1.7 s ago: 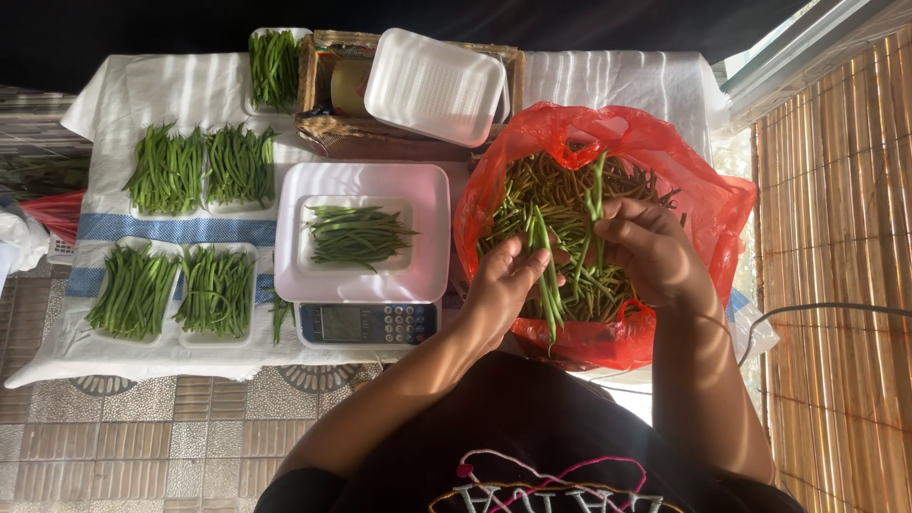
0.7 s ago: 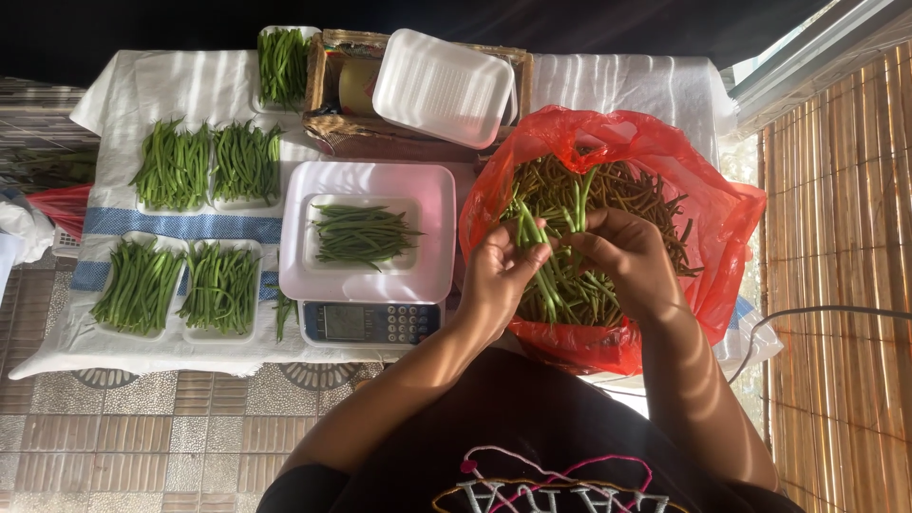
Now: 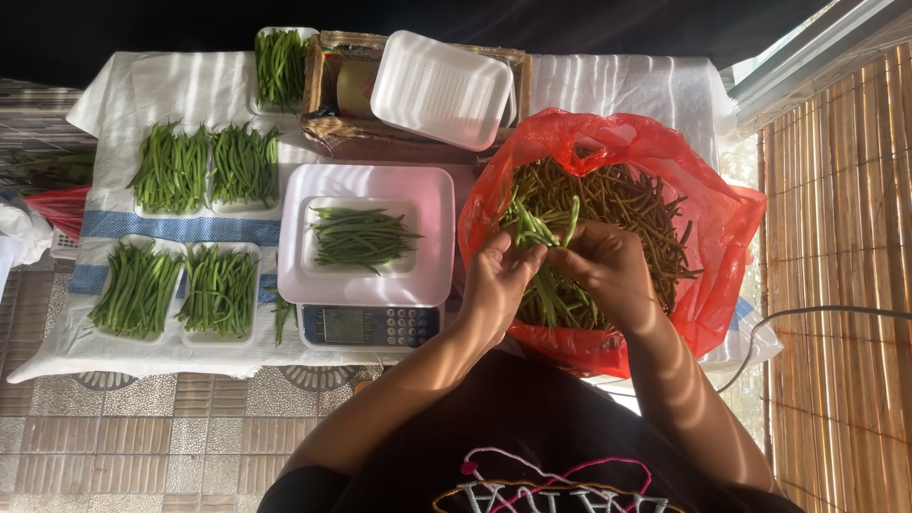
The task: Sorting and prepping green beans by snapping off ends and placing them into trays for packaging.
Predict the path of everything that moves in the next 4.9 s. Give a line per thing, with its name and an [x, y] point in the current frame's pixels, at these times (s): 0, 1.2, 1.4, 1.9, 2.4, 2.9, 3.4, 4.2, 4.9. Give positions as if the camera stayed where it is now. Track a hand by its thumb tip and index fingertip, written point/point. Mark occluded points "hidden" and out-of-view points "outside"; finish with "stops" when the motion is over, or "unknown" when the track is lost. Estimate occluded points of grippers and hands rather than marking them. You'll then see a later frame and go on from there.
bunch of green beans: [534, 239] [528, 259] [527, 257] [534, 269] [532, 266] [515, 248] [531, 248] [479, 230] [351, 237]
few green beans: [571, 222] [587, 217] [586, 215] [582, 234] [559, 255] [599, 233] [568, 221] hidden hidden
left hand: [545, 246]/[540, 226] [542, 257]/[536, 239] [541, 259]/[542, 237] [550, 268]/[548, 250] [544, 262]/[545, 256] [522, 241]/[518, 236] [539, 248]/[533, 236] [490, 240]/[489, 225] [348, 247]/[354, 234]
right hand: [546, 253]/[549, 249] [570, 241]/[575, 245] [571, 248]/[573, 247] [569, 257]/[578, 249] [553, 285]/[551, 280] [580, 248]/[565, 245] [584, 238]/[561, 238] [506, 256]/[504, 243] [361, 274]/[366, 264]

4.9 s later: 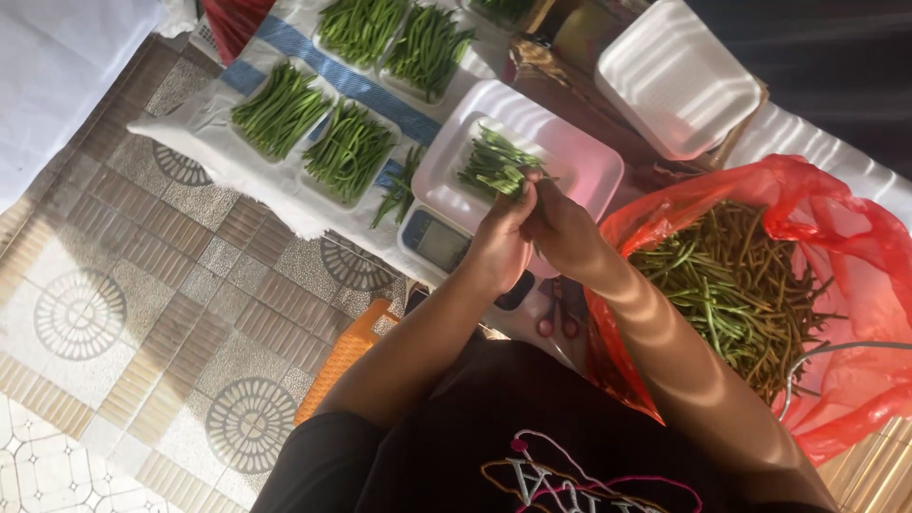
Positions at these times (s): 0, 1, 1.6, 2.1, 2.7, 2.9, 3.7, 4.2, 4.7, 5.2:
left hand: [534, 181]/[540, 172] [470, 257]/[474, 250] [498, 246]/[499, 242] [535, 267]/[536, 256] [601, 290]/[606, 282] [587, 288]/[592, 278] [572, 282]/[576, 274] [569, 283]/[574, 276] [560, 285]/[565, 277] [563, 283]/[566, 273]
right hand: [522, 212]/[527, 206] [506, 182]/[522, 152] [790, 268]/[781, 267] [725, 259]/[723, 253] [738, 303]/[729, 288] [773, 310]/[779, 303] [636, 277]/[666, 260] [764, 254]/[749, 243] [653, 260]/[686, 270] [636, 261]/[672, 269]

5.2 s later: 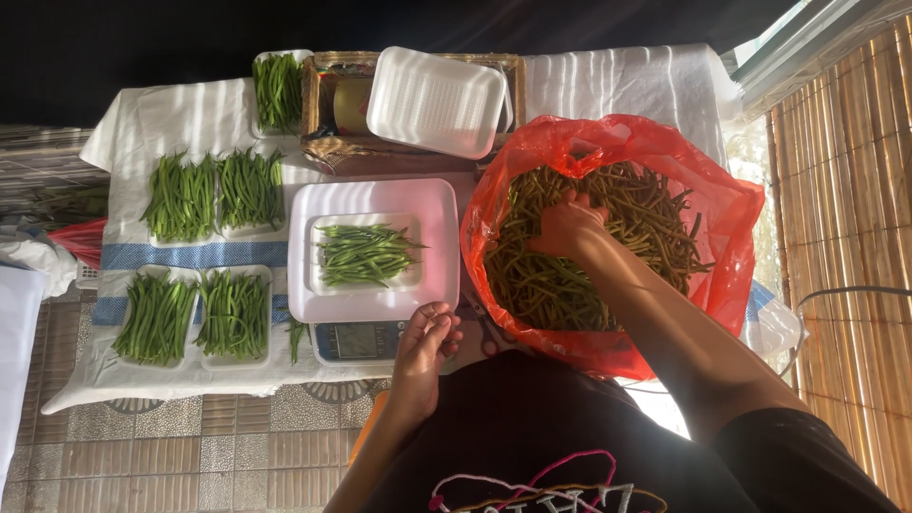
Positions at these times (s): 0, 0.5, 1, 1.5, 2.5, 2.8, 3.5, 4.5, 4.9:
handful of green beans: hidden [577, 227] [594, 178] [571, 258] hidden hidden hidden hidden hidden
small bunch of green beans: hidden hidden hidden hidden [549, 240] [547, 237] [484, 275] [546, 268] [475, 280]
left hand: [445, 320]/[447, 309] [446, 318]/[449, 307] [448, 322]/[453, 310] [453, 325]/[457, 314] [552, 265]/[554, 237] [537, 252]/[551, 242] [480, 266]/[491, 248] [554, 274]/[559, 266] [462, 253]/[472, 248]
right hand: [518, 248]/[554, 232] [526, 261]/[545, 219] [578, 221]/[591, 184] [600, 252]/[590, 219] [569, 241]/[559, 238] [636, 226]/[634, 222] [518, 305]/[522, 294] [550, 295]/[547, 293] [642, 241]/[646, 224]

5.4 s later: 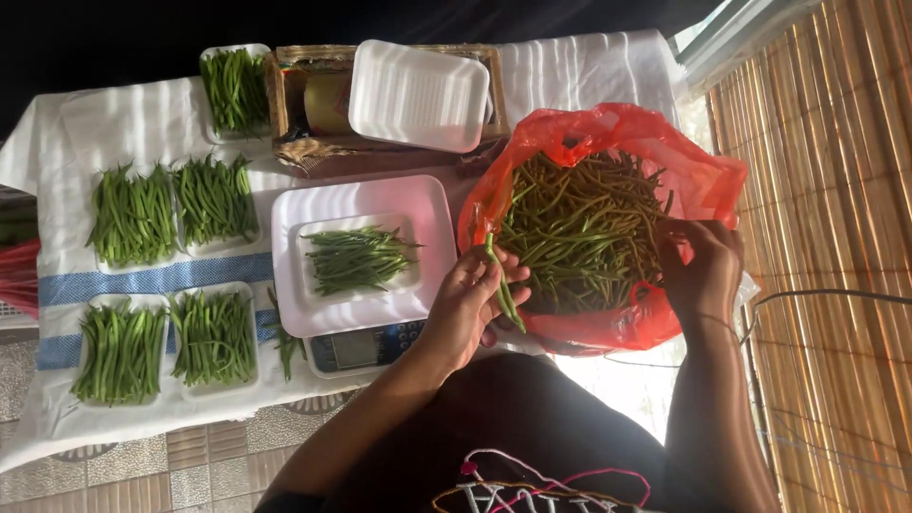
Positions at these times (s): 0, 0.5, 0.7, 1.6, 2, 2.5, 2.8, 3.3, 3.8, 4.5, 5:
small bunch of green beans: [502, 282] [524, 280] [528, 276] [583, 247] [571, 273] [540, 251] [559, 259] [577, 229] [547, 252] [532, 247] [415, 296]
left hand: [497, 264]/[503, 259] [513, 255]/[521, 248] [525, 257]/[530, 251] [603, 247]/[600, 240] [577, 259]/[585, 254] [542, 240]/[550, 230] [560, 248]/[565, 240] [588, 237]/[593, 226] [547, 236]/[552, 220] [545, 242]/[545, 238] [400, 285]/[411, 274]
right hand: [664, 240]/[663, 228] [626, 240]/[625, 234] [638, 235]/[633, 229] [579, 245]/[593, 231] [648, 208]/[636, 183] [650, 244]/[648, 229] [654, 231]/[657, 219] [594, 233]/[596, 230] [623, 295]/[605, 290] [532, 254]/[543, 236] [403, 281]/[404, 294]

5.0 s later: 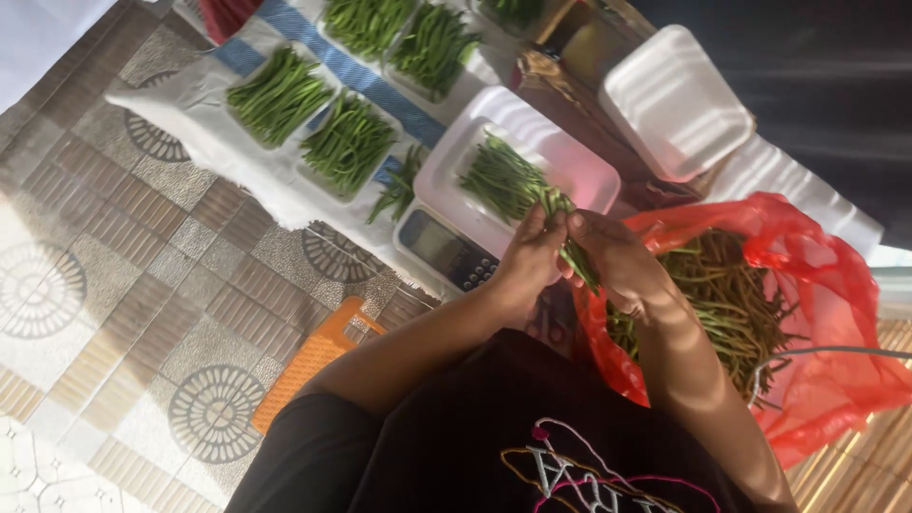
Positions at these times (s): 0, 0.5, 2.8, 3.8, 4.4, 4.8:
small bunch of green beans: [566, 235] [536, 148] hidden hidden hidden hidden
left hand: [569, 215]/[580, 215] [439, 219]/[443, 205] [475, 242]/[472, 234] [559, 223]/[563, 212] [633, 294]/[644, 286] [687, 288]/[695, 300]
right hand: [569, 215]/[552, 227] [539, 149]/[542, 145] [605, 231]/[620, 216] [773, 325]/[767, 313] [776, 316]/[775, 307] [688, 330]/[676, 325]

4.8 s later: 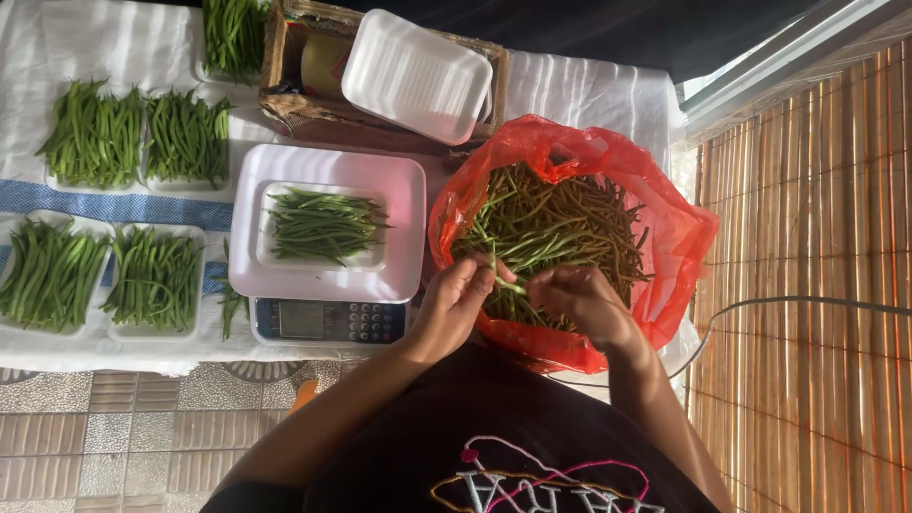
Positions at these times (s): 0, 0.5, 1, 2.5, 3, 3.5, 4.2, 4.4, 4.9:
small bunch of green beans: [504, 281] [462, 277] [473, 273] [514, 272] [486, 268] [395, 281] [430, 286] [430, 290] [465, 280]
left hand: [496, 269]/[512, 273] [456, 269]/[471, 265] [467, 268]/[481, 264] [509, 288]/[513, 271] [485, 280]/[489, 263] [392, 269]/[396, 256] [431, 274]/[435, 262] [429, 278]/[433, 268] [464, 275]/[469, 262]
right hand: [536, 290]/[526, 290] [577, 218]/[571, 206] [568, 247]/[572, 230] [518, 283]/[531, 255] [518, 268]/[520, 242] [540, 231]/[530, 220] [518, 216]/[496, 208] [521, 225]/[515, 218] [492, 299]/[487, 293]

